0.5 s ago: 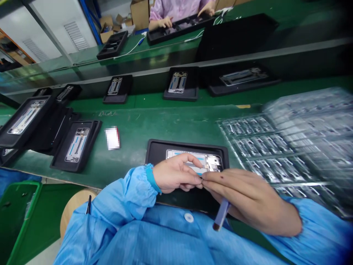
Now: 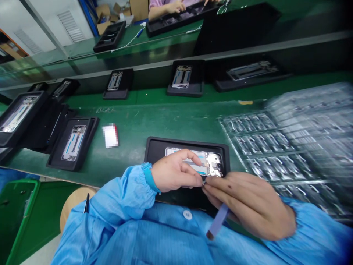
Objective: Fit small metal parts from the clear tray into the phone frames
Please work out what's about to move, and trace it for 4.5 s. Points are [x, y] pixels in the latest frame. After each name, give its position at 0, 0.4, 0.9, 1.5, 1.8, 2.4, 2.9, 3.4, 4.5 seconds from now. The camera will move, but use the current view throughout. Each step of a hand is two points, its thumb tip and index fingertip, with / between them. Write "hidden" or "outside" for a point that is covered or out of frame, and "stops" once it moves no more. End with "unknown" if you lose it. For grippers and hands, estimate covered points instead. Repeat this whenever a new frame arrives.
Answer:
blue plastic pry tool: [218, 220] [224, 227] [206, 164] [203, 167] [202, 168] [203, 171] [275, 149] [228, 162] [229, 166]
phone frame with blue strips: [195, 163] [195, 163] [194, 170] [192, 170] [192, 170] [192, 170] [197, 170] stops
left hand: [215, 190]/[200, 166] [206, 184]/[198, 165] [183, 175]/[186, 157] [183, 176]/[187, 157] [183, 175]/[187, 157] [182, 174]/[187, 157] [181, 174]/[185, 157] stops
right hand: [211, 190]/[202, 188] [226, 196]/[202, 189] [205, 155]/[197, 155] [203, 160]/[196, 158] [204, 162]/[195, 159] [208, 166]/[198, 160] [235, 151]/[222, 149] [208, 157]/[204, 160] [205, 159]/[204, 160]

